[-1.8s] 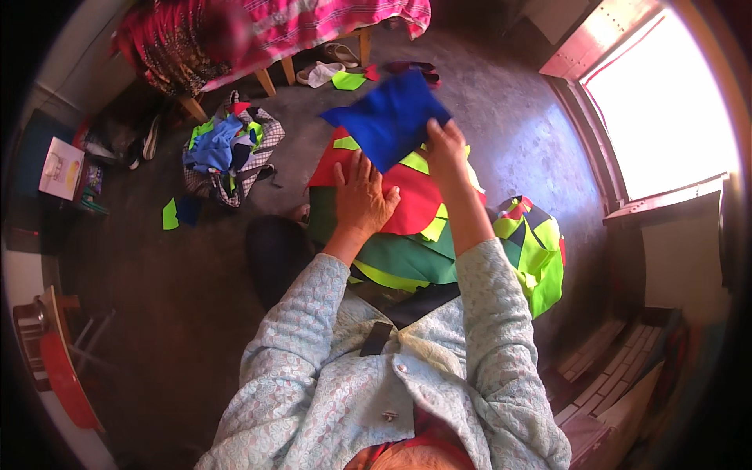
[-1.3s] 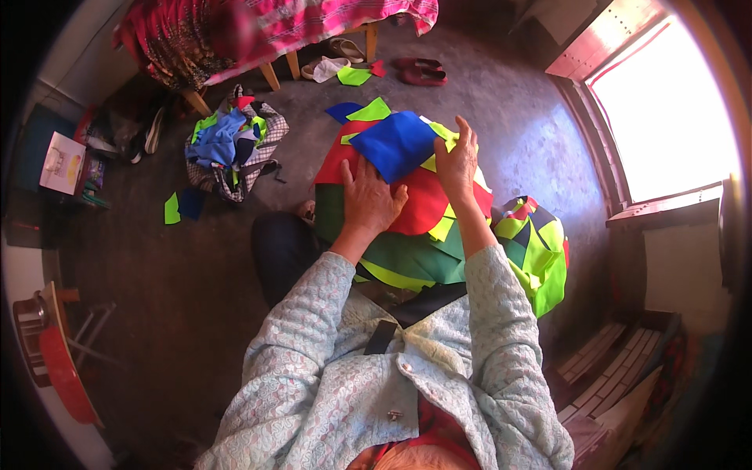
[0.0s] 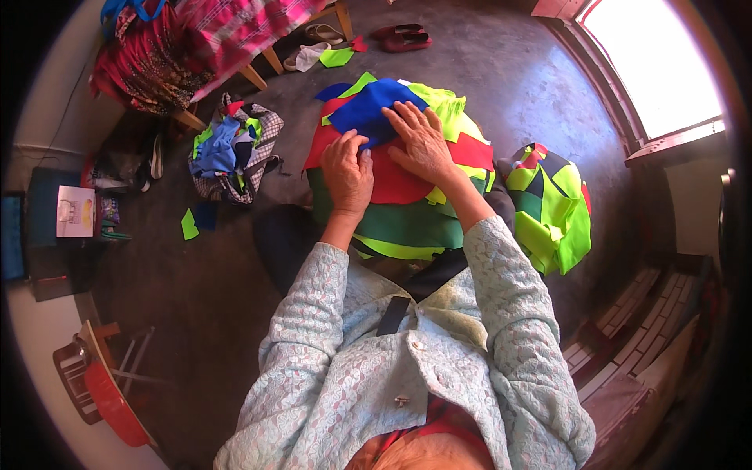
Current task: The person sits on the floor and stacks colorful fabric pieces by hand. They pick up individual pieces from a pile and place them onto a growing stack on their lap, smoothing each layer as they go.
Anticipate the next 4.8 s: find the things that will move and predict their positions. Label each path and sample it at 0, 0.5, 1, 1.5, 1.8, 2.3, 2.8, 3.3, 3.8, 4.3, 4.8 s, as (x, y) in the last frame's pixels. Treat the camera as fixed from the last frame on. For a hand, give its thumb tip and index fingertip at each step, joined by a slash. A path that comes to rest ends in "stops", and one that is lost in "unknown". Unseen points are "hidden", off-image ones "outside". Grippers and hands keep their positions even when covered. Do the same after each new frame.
neon green triangular fabric piece: hidden (554, 207) (554, 207) (554, 207) (554, 207) (552, 207) (561, 207) (555, 156) (337, 120) (338, 153) (344, 161)
left hand: (366, 152)/(363, 140) (359, 145)/(356, 143) (368, 153)/(360, 150) (364, 152)/(355, 149) (358, 154)/(351, 152) (360, 155)/(353, 154) (365, 155)/(357, 154) (380, 153)/(372, 152) (327, 145)/(333, 138) (322, 156)/(312, 138) (318, 163)/(307, 146)
right hand: (394, 149)/(386, 107) (378, 137)/(386, 108) (413, 148)/(414, 124) (575, 224)/(578, 222) (567, 227)/(572, 228) (561, 207)/(568, 210) (583, 203)/(585, 204) (582, 122)/(577, 116) (391, 92)/(382, 94) (382, 158)/(382, 163) (391, 196)/(382, 199)

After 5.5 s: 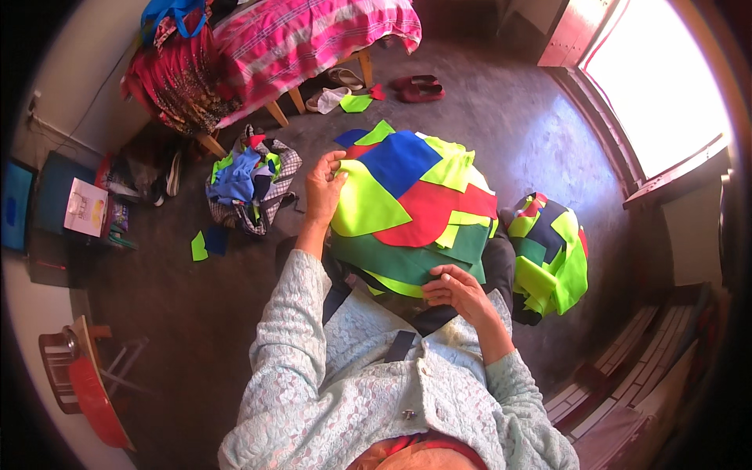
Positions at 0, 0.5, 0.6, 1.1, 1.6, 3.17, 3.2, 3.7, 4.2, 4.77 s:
neon green wide fabric piece: (535, 284) (535, 284) (535, 284) (535, 284) (522, 279) (450, 194) (435, 199) (412, 243) (412, 245) (401, 246)
left hand: (349, 176)/(346, 155) (338, 173)/(328, 150) (354, 173)/(342, 149) (374, 185)/(364, 159) (372, 185)/(361, 159) (389, 189)/(375, 163) (389, 189)/(375, 163) (370, 187)/(360, 171) (375, 231)/(364, 229) (392, 221)/(384, 197)
right hand: (449, 275)/(435, 273) (439, 277)/(422, 277) (438, 277)/(421, 277) (519, 267)/(509, 261) (537, 292)/(542, 293) (499, 203)/(493, 180) (484, 205)/(480, 180) (434, 258)/(438, 239) (432, 262)/(439, 237) (421, 274)/(425, 253)

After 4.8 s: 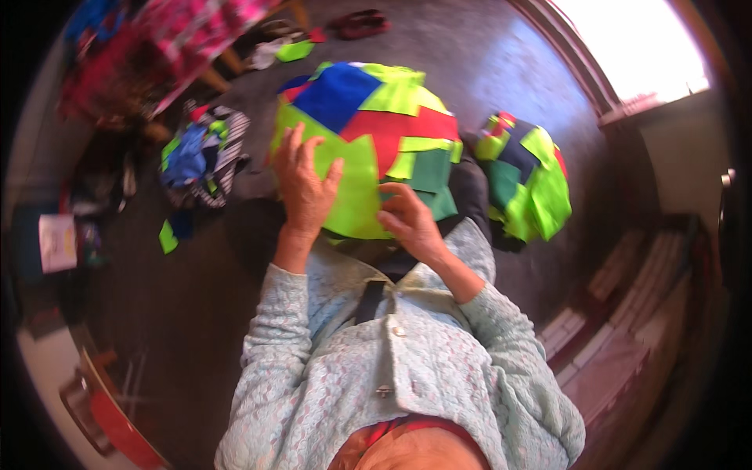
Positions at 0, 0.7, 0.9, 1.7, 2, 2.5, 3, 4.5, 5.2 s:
neon green wide fabric piece: (350, 188) (357, 205) stops
dark green fabric piece: (503, 182) (503, 182) (497, 182) (493, 180) (493, 180) (544, 157) (441, 130) (409, 175) (409, 175)
left hand: (336, 163)/(321, 139) (354, 156)/(339, 126) (356, 156)/(342, 126) unknown
right hand: (380, 215)/(381, 191) (517, 190)/(522, 191) (506, 186)/(517, 188) (504, 185)/(518, 180) (501, 182)/(510, 179) (560, 147)/(563, 150) (493, 104)/(483, 83) (440, 181)/(459, 146) (376, 225)/(381, 177)

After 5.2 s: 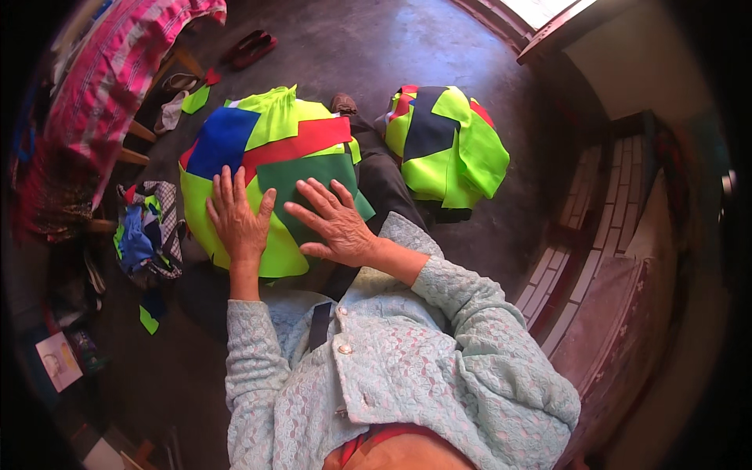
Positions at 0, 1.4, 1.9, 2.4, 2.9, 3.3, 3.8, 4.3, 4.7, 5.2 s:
long neon green fabric piece: (482, 155) (500, 135) (397, 195) (341, 256) (220, 152) (205, 127) (219, 151) (222, 152) (286, 125) (286, 125)
left hand: (272, 191)/(239, 168) (274, 193)/(240, 169) (306, 182)/(266, 142) (330, 235)/(319, 225) (171, 157)/(157, 158) (184, 162)/(184, 160) (200, 203)/(204, 196) (198, 218)/(186, 195) unknown
right hand: (302, 253)/(289, 206) (530, 120)/(519, 119) (423, 142)/(413, 147) (404, 186)/(398, 175) (343, 62)/(328, 52) (314, 84)/(302, 83) (338, 127)/(326, 122) (370, 159)/(366, 155) (368, 203)/(365, 193) (365, 199)/(361, 193)

